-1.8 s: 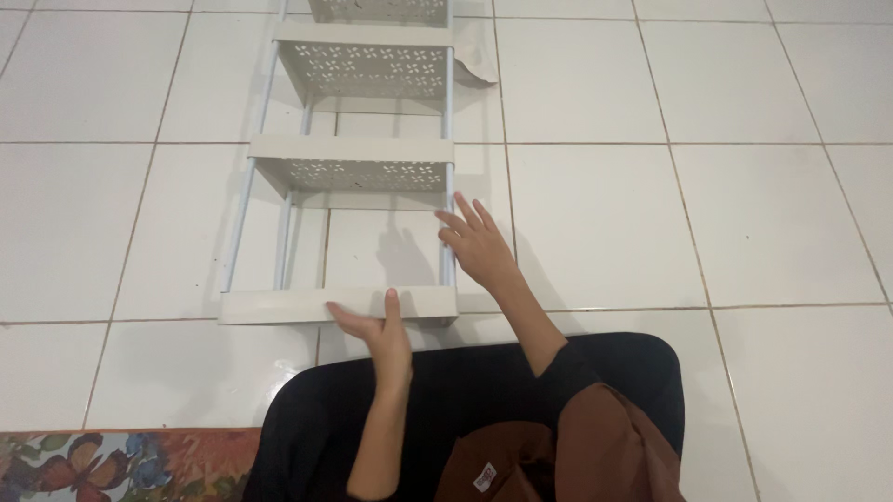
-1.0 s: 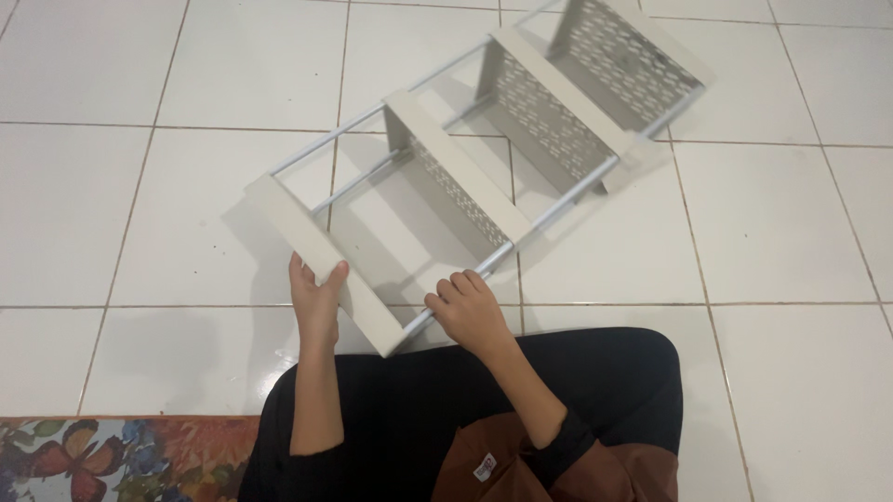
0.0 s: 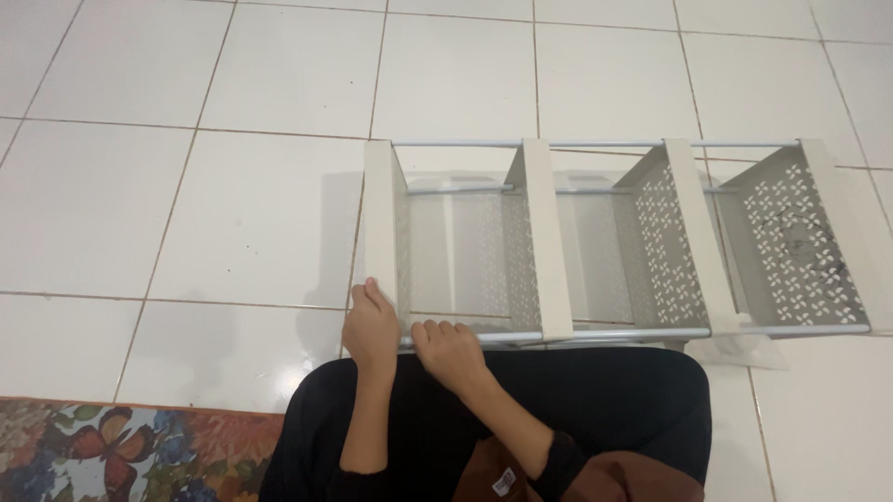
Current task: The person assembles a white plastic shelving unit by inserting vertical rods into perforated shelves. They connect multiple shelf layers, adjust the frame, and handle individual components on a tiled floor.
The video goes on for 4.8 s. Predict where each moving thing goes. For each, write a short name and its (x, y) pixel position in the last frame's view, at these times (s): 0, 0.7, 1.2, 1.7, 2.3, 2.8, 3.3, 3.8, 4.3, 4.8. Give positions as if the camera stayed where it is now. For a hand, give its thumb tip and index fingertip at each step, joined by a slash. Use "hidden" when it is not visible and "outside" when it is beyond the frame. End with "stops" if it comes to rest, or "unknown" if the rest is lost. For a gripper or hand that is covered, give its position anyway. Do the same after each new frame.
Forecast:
white plastic shelving rack: (628, 237) (641, 233) (642, 230) (661, 231) (694, 222) (702, 198) (709, 210) (709, 213) (715, 214) (758, 191)
perforated plastic shelf tray: (386, 237) (404, 201) (407, 196) (414, 202) (419, 250) (404, 245) (399, 244) (398, 247) (401, 243) (374, 260)
pale blue rod: (458, 190) (480, 164) (480, 157) (487, 172) hidden hidden hidden hidden hidden (460, 332)
pale blue rod: hidden hidden hidden (486, 319) (522, 332) (525, 306) (524, 308) (521, 310) (523, 308) (582, 259)
pale blue rod: (472, 337) (456, 302) (463, 291) (489, 301) (519, 199) (484, 152) (483, 154) (484, 153) (491, 150) (545, 131)
pale blue rod: (458, 144) (479, 114) (487, 109) (496, 115) (475, 151) (467, 206) (467, 211) (467, 214) (470, 211) (503, 230)
left hand: (373, 280)/(375, 296) (379, 224)/(378, 239) (381, 230)/(382, 235) (404, 292)/(408, 289) (440, 296)/(419, 290) (408, 285)/(409, 301) (401, 294)/(403, 301) (388, 293)/(405, 313) (396, 294)/(404, 324) (309, 309)/(324, 336)
right hand: (421, 338)/(426, 340) (422, 306)/(423, 306) (422, 285)/(431, 288) (448, 330)/(446, 317) (485, 340)/(511, 332) (479, 316)/(510, 308) (446, 301)/(456, 317) (455, 299)/(464, 323) (462, 319)/(465, 324) (516, 269)/(522, 273)

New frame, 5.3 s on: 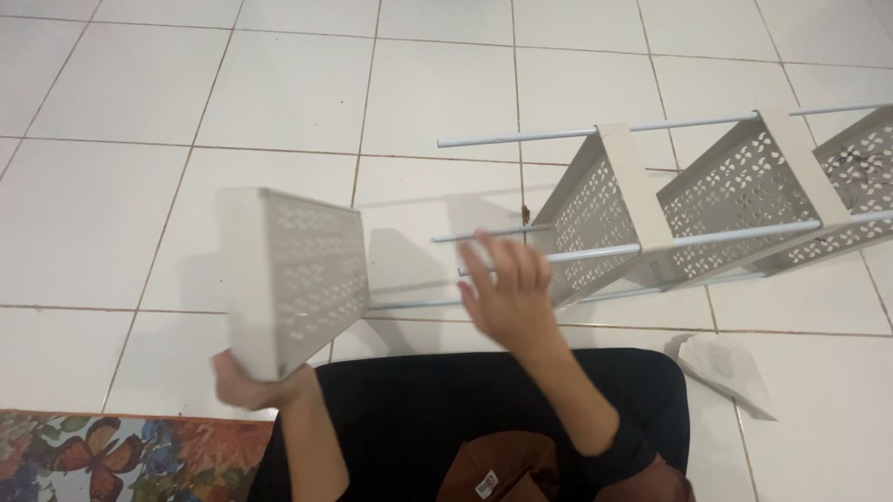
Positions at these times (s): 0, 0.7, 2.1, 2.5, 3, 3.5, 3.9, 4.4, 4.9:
perforated plastic shelf tray: (300, 276) (328, 273) (402, 227) (407, 225) (333, 216) (343, 247) stops
pale blue rod: (421, 304) (476, 336) (470, 331) (476, 331) (498, 310) (453, 332) (452, 315) (164, 338) (154, 431)
left hand: (269, 335)/(255, 350) (199, 328)/(214, 322) (381, 280)/(377, 308) (391, 278)/(386, 307) (307, 275)/(316, 293) (356, 300)/(347, 296) (315, 319)/(293, 303) (154, 400)/(177, 370) (161, 432)/(151, 436)
right hand: (467, 281)/(472, 251) (444, 334)/(464, 331) (411, 321)/(415, 325) (425, 337)/(431, 335) (440, 304)/(448, 315) (384, 299)/(396, 288) (387, 289)/(393, 273) (186, 400)/(181, 395) (188, 436)/(173, 424)

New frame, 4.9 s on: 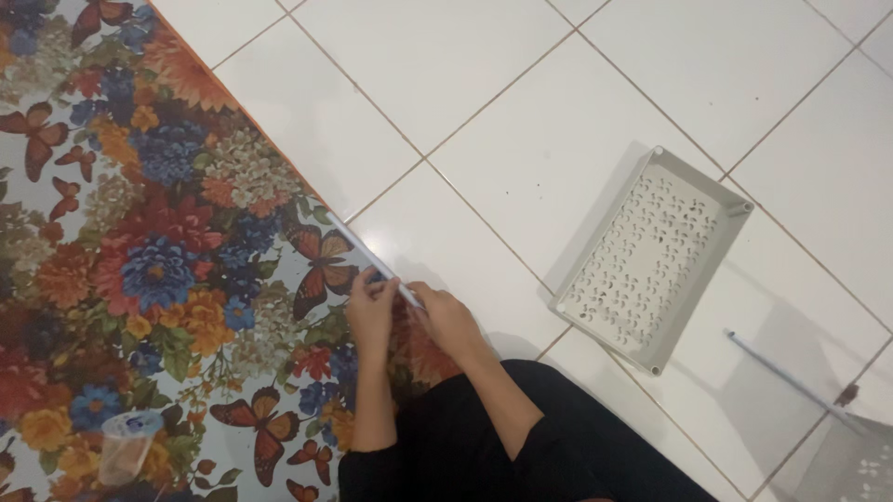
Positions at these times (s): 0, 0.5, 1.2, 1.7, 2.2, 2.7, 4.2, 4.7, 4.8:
white plastic shelving rack: (851, 460) (851, 460) (851, 460) (851, 460) outside outside (858, 490) stops
pale blue rod: (374, 259) (377, 264) (373, 262) (398, 254) stops
pale blue rod: outside outside outside outside outside outside (634, 376) (424, 259) (420, 255)
pale blue rod: (784, 376) (784, 376) (784, 376) (784, 376) (784, 370) (745, 359) (752, 372) stops
left hand: (392, 279)/(379, 270) (399, 279)/(382, 270) (415, 284)/(384, 260) (798, 497)/(816, 465) outside outside (560, 301)/(560, 284) (398, 293)/(384, 268) (413, 300)/(400, 272)
right hand: (414, 307)/(410, 286) (418, 308)/(408, 292) (447, 300)/(447, 274) outside outside outside (674, 445)/(691, 421) (456, 304)/(449, 284) (452, 297)/(447, 278)

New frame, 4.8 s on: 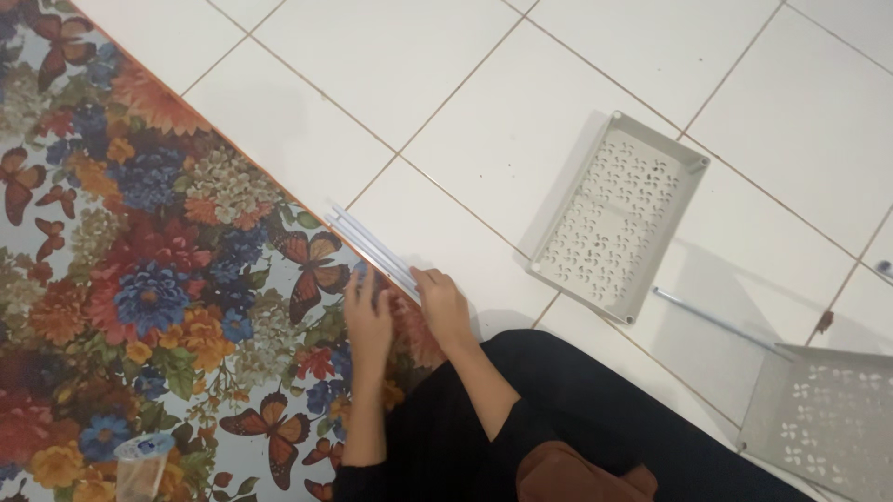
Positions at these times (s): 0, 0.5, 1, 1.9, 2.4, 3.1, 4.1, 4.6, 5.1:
white plastic shelving rack: (823, 418) (823, 418) (823, 418) outside outside outside outside outside (870, 370)
pale blue rod: outside outside outside (821, 288) (784, 368) (739, 457) outside outside (761, 399)
pale blue rod: (719, 322) (719, 322) (719, 322) (722, 340) (703, 380) hidden hidden (694, 403) (707, 410)
left hand: (383, 297)/(368, 271) (388, 284)/(380, 259) (405, 281)/(398, 254) outside (861, 451)/(883, 400) outside outside outside (732, 430)/(737, 392)
right hand: (421, 289)/(413, 271) (409, 282)/(402, 266) (433, 279)/(429, 259) outside outside outside/(859, 431) outside outside (776, 418)/(775, 396)

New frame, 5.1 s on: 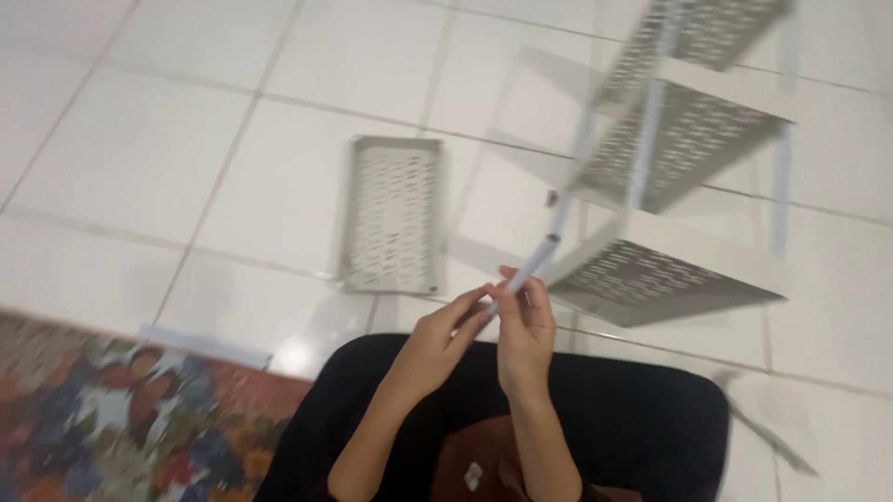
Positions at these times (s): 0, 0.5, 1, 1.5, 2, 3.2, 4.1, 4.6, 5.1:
white plastic shelving rack: (684, 153) (684, 153) (684, 153) (684, 153) (684, 153) (683, 114) (651, 146) (677, 161) (680, 167)
pale blue rod: (513, 283) (213, 357) (215, 336) (204, 340) (196, 338) stops
pale blue rod: (539, 315) (542, 315) (542, 315) (542, 315) hidden (524, 295) (432, 254) (492, 301) (518, 331)
left hand: (483, 318)/(485, 288) (228, 371)/(229, 368) (244, 365)/(231, 352) (246, 361)/(233, 345) (339, 298)/(331, 275) (535, 283)/(508, 244) (474, 217)/(468, 216) (520, 250)/(523, 251) (577, 232)/(559, 227)
right hand: (504, 291)/(503, 276) (257, 380)/(233, 360) (258, 359)/(249, 344) (257, 356)/(239, 343) (431, 274)/(430, 255) (642, 210)/(682, 188) (675, 298)/(672, 293) (571, 282)/(574, 279) (554, 262)/(532, 273)

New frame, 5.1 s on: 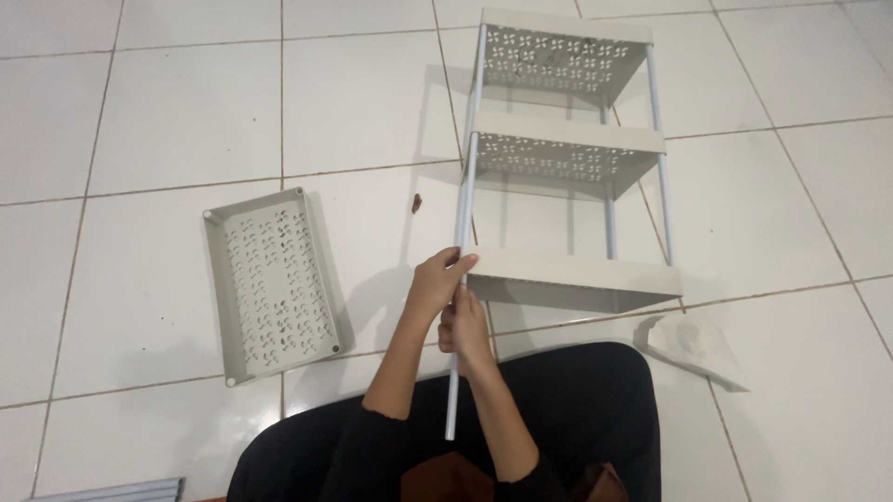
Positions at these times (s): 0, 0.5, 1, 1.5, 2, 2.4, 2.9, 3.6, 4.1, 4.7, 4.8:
white plastic shelving rack: (561, 156) (584, 145) (554, 181) (554, 181) (554, 181) (554, 181) (554, 181) (551, 157) (493, 176) (577, 227) (585, 235)
pale blue rod: (455, 360) (466, 372) (303, 354) (137, 438) (146, 469) (135, 469) (138, 455) stops
left hand: (475, 254)/(462, 250) (478, 244)/(467, 236) (299, 359)/(303, 348) (146, 486)/(129, 483) (168, 480)/(140, 473) (169, 478)/(140, 467) (222, 400)/(198, 384) (498, 322)/(491, 300) (465, 313)/(417, 293) (422, 287)/(412, 282) (422, 284)/(424, 293)
right hand: (465, 287)/(448, 303) (489, 317)/(474, 337) (325, 373)/(314, 344) (178, 461)/(169, 446) (179, 459)/(166, 454) (176, 461)/(158, 457) (297, 346)/(286, 340) (577, 280)/(574, 250) (477, 287)/(481, 291) (447, 336)/(447, 318) (450, 323)/(458, 316)

